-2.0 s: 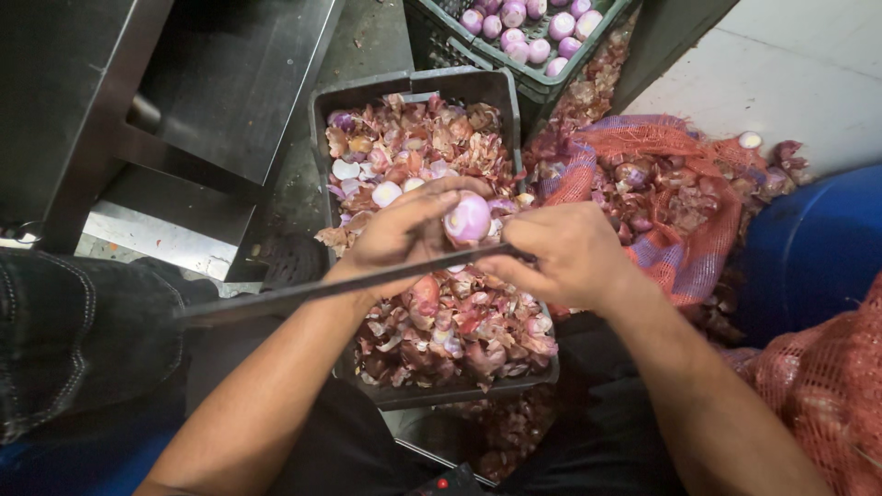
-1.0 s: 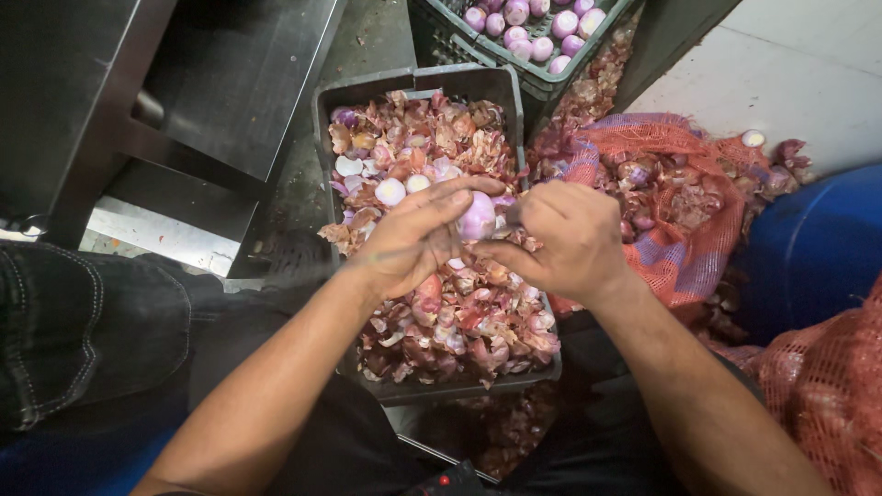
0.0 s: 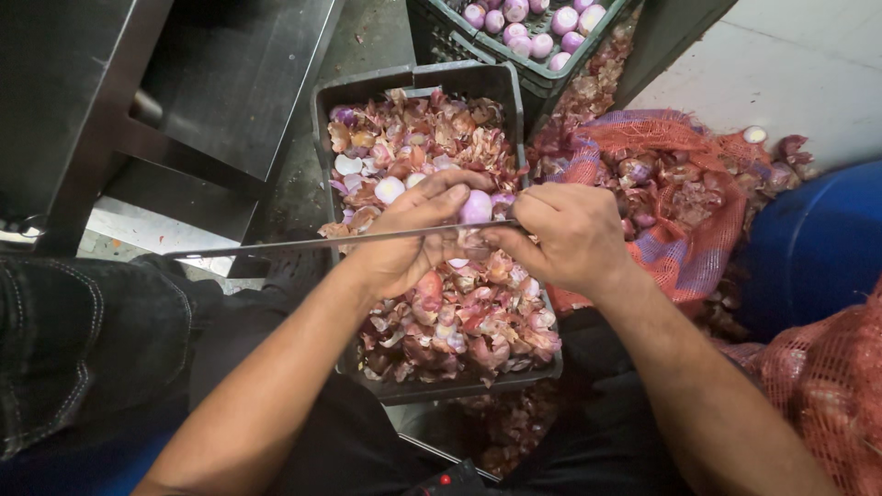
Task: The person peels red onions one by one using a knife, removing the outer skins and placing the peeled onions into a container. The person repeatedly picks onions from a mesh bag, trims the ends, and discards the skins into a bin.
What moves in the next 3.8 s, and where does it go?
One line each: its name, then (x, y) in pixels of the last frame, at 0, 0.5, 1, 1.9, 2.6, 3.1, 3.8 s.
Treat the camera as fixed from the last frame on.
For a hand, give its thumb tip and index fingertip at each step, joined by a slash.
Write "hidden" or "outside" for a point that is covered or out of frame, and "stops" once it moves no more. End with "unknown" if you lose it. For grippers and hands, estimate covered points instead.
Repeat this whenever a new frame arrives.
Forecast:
long knife: (379, 237) (365, 185) (390, 263) (388, 249) (443, 173) (495, 94) (429, 111)
purple onion: (474, 211) (461, 210) (454, 202) (468, 205) hidden hidden hidden
red onion: hidden hidden hidden hidden (421, 184) (446, 173) (435, 174)
left hand: (459, 196)/(481, 188) (450, 185)/(455, 173) (438, 170)/(452, 176) (457, 190)/(471, 180) (389, 145)/(431, 152) (421, 170)/(456, 135) (409, 171)/(447, 137)
right hand: (484, 238)/(523, 224) (475, 251)/(523, 214) (466, 255)/(509, 240) (468, 246)/(518, 231) (527, 216)/(521, 215) (531, 179)/(521, 214) (500, 207)/(498, 244)

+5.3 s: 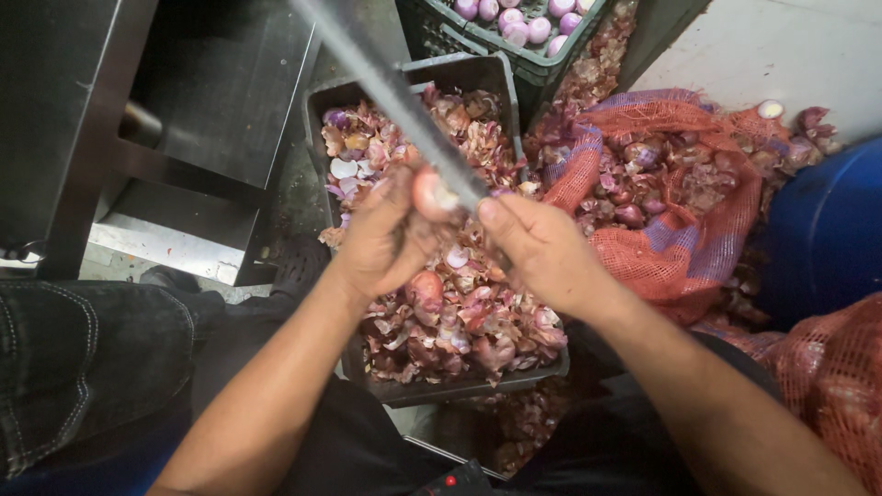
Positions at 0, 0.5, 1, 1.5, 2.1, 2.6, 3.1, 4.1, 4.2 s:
long knife: (411, 120) (416, 117) (392, 122) (374, 152) (469, 96) (420, 107) (378, 138) (422, 124) (429, 186)
red onion: (436, 193) (430, 190) (430, 185) (429, 165) (456, 183) (458, 185) (453, 207) (466, 203) (470, 200)
left hand: (395, 168)/(447, 156) (391, 169)/(435, 154) (410, 185)/(436, 161) (400, 164)/(427, 136) (457, 219)/(448, 140) (449, 210)/(461, 159) (468, 236)/(466, 179) (444, 209)/(470, 173) (443, 214)/(471, 174)
right hand: (488, 208)/(493, 247) (492, 204)/(497, 245) (483, 220)/(490, 256) (487, 212)/(514, 250) (516, 192)/(527, 196) (509, 203)/(514, 215) (496, 211)/(512, 220) (475, 231)/(500, 215) (472, 235)/(507, 222)

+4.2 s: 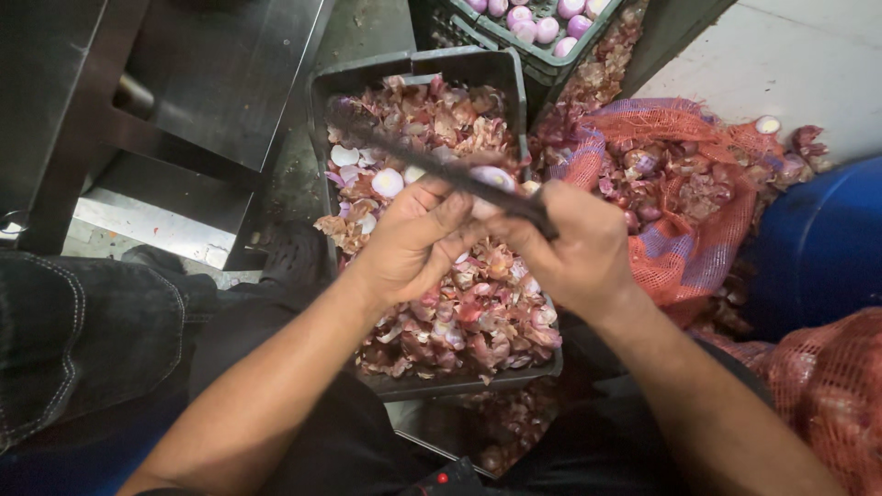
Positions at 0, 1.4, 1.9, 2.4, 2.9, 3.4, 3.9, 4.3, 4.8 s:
long knife: (448, 172) (410, 108) (333, 205) (341, 161) (336, 285) (337, 289) (392, 124) (369, 263) (398, 108)
left hand: (462, 203)/(491, 164) (458, 196)/(479, 158) (455, 196)/(486, 157) (460, 200)/(485, 169) (455, 201)/(479, 169) (445, 185)/(469, 158) (446, 176)/(482, 166) (441, 169)/(476, 163) (450, 171)/(479, 176)
right hand: (489, 226)/(524, 215) (479, 234)/(541, 216) (475, 244)/(537, 236) (478, 247)/(544, 226) (485, 249)/(537, 232) (474, 269)/(533, 255) (485, 232)/(541, 214) (479, 260)/(523, 249) (477, 229)/(543, 208)

